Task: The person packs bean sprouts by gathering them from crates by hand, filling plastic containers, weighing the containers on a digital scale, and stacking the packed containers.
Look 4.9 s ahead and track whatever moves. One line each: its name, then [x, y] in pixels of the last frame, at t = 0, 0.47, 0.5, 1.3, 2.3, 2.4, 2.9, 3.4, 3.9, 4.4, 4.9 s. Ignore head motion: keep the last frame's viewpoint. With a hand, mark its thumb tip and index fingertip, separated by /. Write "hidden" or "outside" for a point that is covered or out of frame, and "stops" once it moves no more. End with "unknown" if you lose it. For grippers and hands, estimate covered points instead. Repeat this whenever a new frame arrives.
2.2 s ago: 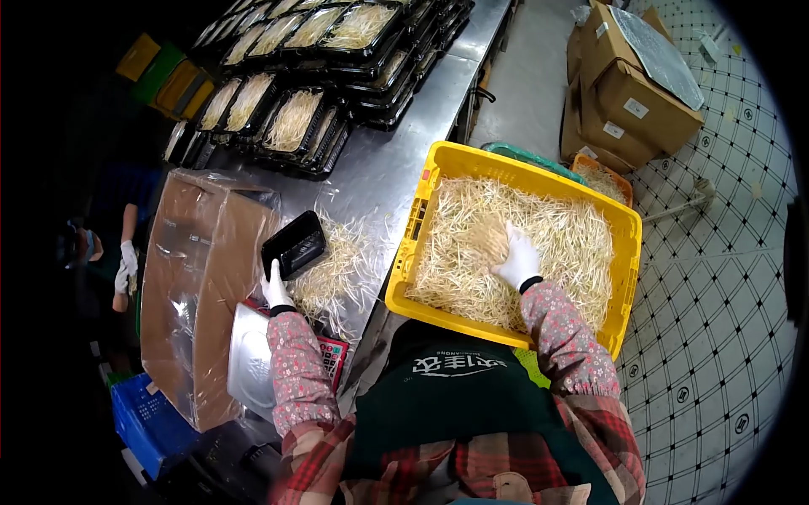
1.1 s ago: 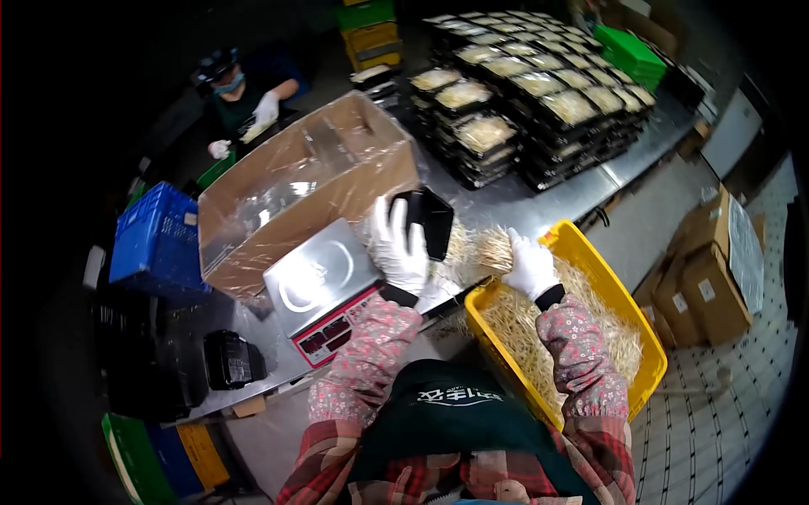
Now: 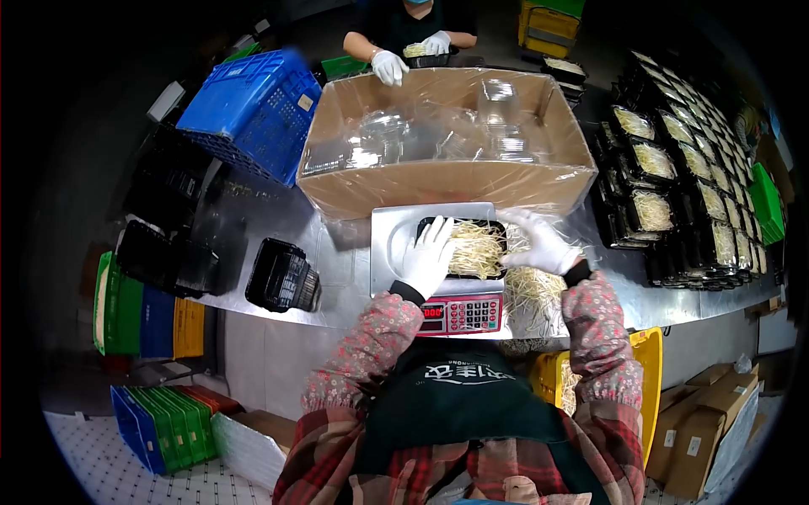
bunch of bean sprouts: [468, 249] [470, 249] [470, 248] [471, 249] [474, 249] [474, 249] [481, 248] [478, 246] [480, 245] [479, 245] [486, 242]
left hand: [447, 247]/[444, 221] [459, 246]/[457, 220] [465, 252]/[464, 226] [431, 241]/[434, 222] [468, 256]/[472, 231] [467, 256]/[471, 231] [477, 270]/[472, 225] [475, 274]/[470, 227] [484, 267]/[480, 229] [485, 268]/[478, 228] [479, 260]/[475, 229]
right hand: [506, 263]/[500, 214] [502, 269]/[494, 211] [501, 271]/[490, 217] [544, 248]/[547, 225] [483, 237]/[487, 236] [500, 230]/[501, 230] [518, 242]/[516, 233] [587, 240]/[586, 240] [597, 263]/[592, 254] [550, 239]/[551, 235] [486, 260]/[505, 219]

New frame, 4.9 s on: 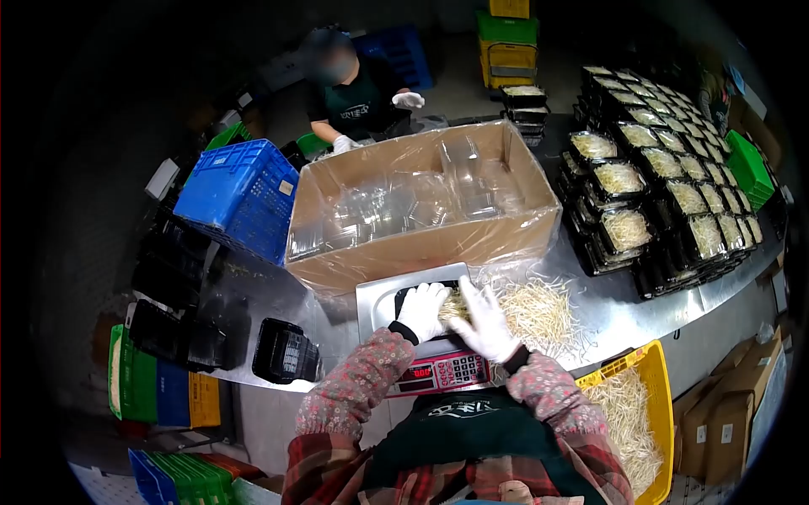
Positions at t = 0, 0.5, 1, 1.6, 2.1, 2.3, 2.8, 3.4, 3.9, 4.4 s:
bunch of bean sprouts: [446, 308] [444, 307] [444, 309] [429, 323] [429, 323] [429, 323] [437, 310] [442, 315] [439, 316] [431, 305]
clear plastic lid: hidden hidden [425, 201] [429, 209] [396, 262] [402, 272] [438, 307] [442, 314] [439, 314] [432, 303]
left hand: [453, 320]/[446, 292] [457, 309]/[447, 288] [459, 309]/[450, 287] [448, 321]/[440, 294] [361, 291]/[344, 265] [368, 275]/[361, 258] [406, 299]/[402, 289] [402, 316]/[401, 298] [415, 345]/[417, 344] [398, 326]/[406, 334]
right hand: [452, 322]/[466, 281] [439, 209]/[443, 193] [435, 218]/[447, 212] [443, 220]/[447, 219] [416, 267]/[421, 264] [422, 290]/[416, 273] [469, 285]/[467, 270] [458, 278]/[460, 279] [477, 311]/[483, 308] [471, 303]/[482, 307]

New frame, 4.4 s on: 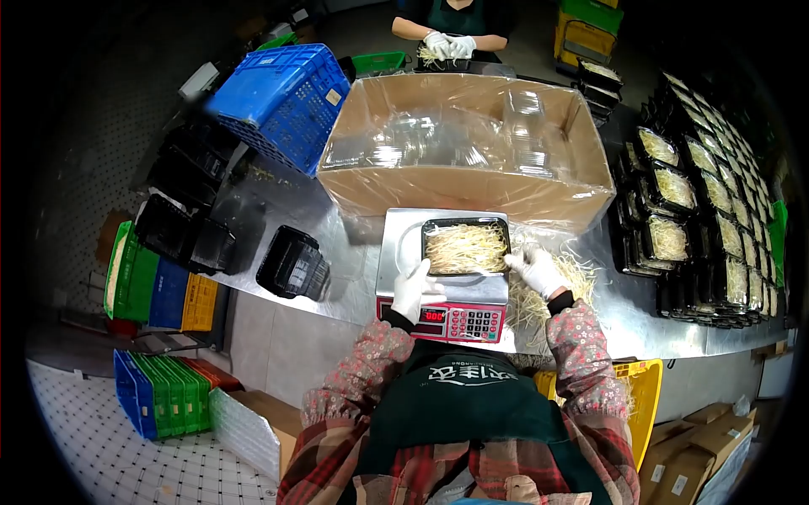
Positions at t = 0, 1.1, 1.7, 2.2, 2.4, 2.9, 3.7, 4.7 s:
black plastic tray: [466, 247] [661, 239] [681, 235] stops
bunch of bean sprouts: [466, 247] [660, 236] [684, 234] stops
clear plastic lid: [466, 246] [660, 236] [684, 234] stops
black plastic tray: [287, 261] [287, 261] [286, 252] [275, 216] [445, 178] [592, 286] [584, 282] [584, 282]
left hand: [426, 261]/[431, 271] [382, 233]/[394, 241] [290, 262]/[277, 263] [288, 231]/[281, 245] [438, 217]/[434, 211] [581, 309]/[600, 300] [603, 458]/[618, 443] [596, 409]/[594, 393]
right hand: [507, 257]/[516, 266] [670, 256]/[672, 254] [662, 274]/[657, 270] [610, 285]/[604, 279] [623, 341]/[619, 338] outside [582, 464]/[591, 478] [547, 455]/[584, 454]

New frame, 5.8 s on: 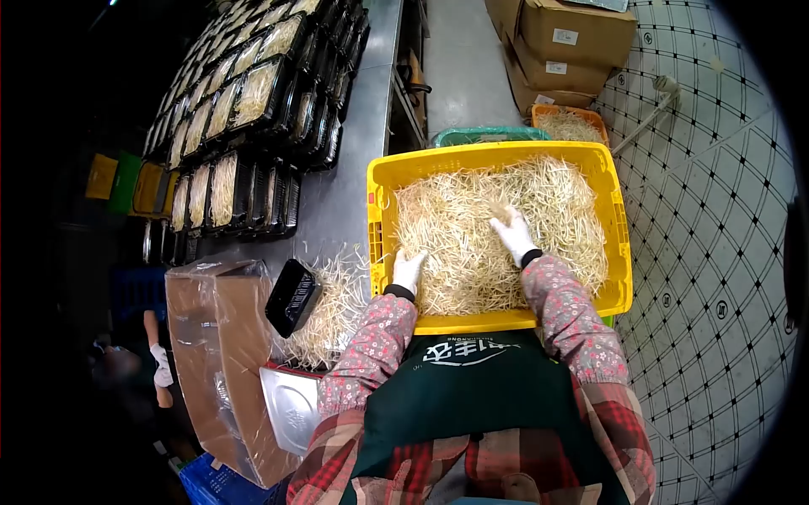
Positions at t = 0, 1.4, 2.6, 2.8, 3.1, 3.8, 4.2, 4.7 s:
bunch of bean sprouts: hidden hidden [461, 271] [458, 231] [460, 265] [468, 227] [474, 225] [479, 221]
left hand: [426, 250]/[412, 242] [424, 188]/[415, 193] [456, 293]/[449, 240] [453, 259]/[438, 214] [449, 295]/[448, 235] [427, 271]/[437, 252] [460, 257]/[468, 191] [453, 255]/[451, 228]
right hand: [490, 218]/[492, 204] [477, 184]/[491, 184] [474, 294]/[465, 240] [475, 258]/[468, 208] [478, 289]/[468, 235] [500, 199]/[502, 174] [489, 255]/[484, 191] [528, 199]/[526, 193]

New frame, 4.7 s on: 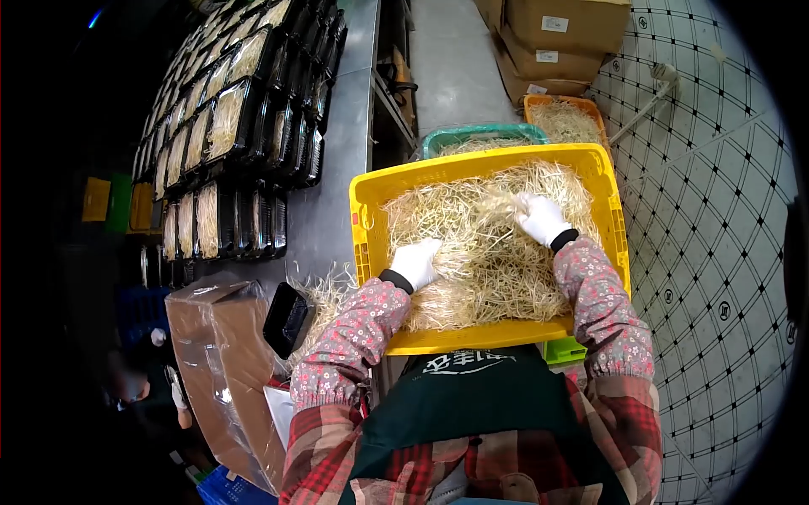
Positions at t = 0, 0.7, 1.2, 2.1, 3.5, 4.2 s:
black plastic tray: [288, 321] [288, 321] [288, 321] [298, 324] [288, 451] [285, 457]
bunch of bean sprouts: [468, 237] [419, 259] [418, 273] [398, 274] [286, 451] [284, 456]
left hand: [443, 272]/[439, 245] [408, 274]/[404, 272] [372, 298]/[360, 281] [280, 344]/[277, 350] [298, 443]/[280, 439] [279, 478]/[267, 475]
right hand: [519, 212]/[517, 204] [432, 268]/[445, 219] [446, 286]/[440, 228] [435, 271]/[419, 209] [301, 427]/[273, 419] [251, 373]/[258, 369]

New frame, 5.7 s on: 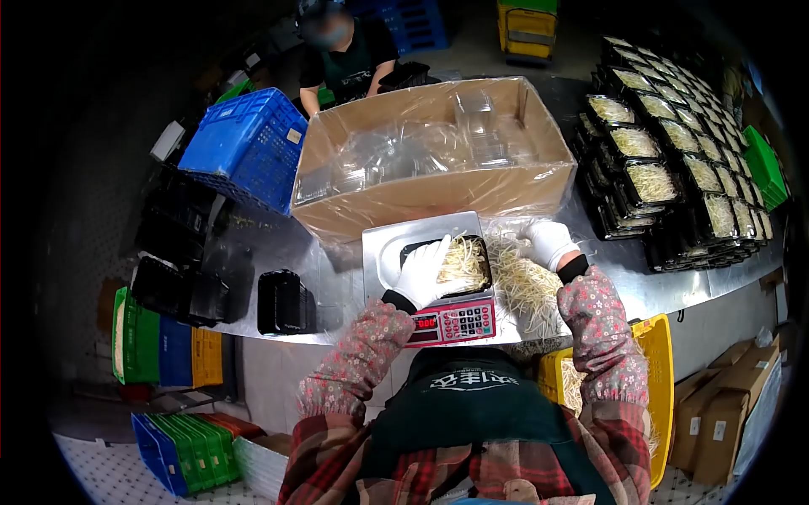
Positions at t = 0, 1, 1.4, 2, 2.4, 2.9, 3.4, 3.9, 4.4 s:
black plastic tray: [446, 268] [443, 267] [443, 267] [445, 265] [445, 267] [445, 268] [445, 266] [440, 266] [395, 277]
bunch of bean sprouts: [455, 264] [446, 266] [451, 266] [456, 264] [456, 266] [457, 267] [455, 265] [443, 269] [404, 276]
left hand: [458, 283]/[447, 240] [458, 290]/[443, 245] [458, 284]/[442, 243] [454, 268]/[450, 243] [456, 266]/[455, 246] [456, 267]/[453, 246] [456, 265]/[454, 243] [450, 266]/[450, 250] [401, 275]/[403, 259]
right hand: [519, 254]/[519, 236] [434, 274]/[439, 241] [468, 265]/[471, 261] [485, 280]/[487, 222] [504, 245]/[508, 244] [485, 219]/[490, 219] [529, 255]/[533, 255] [439, 267]/[450, 238] [460, 237]/[461, 209]

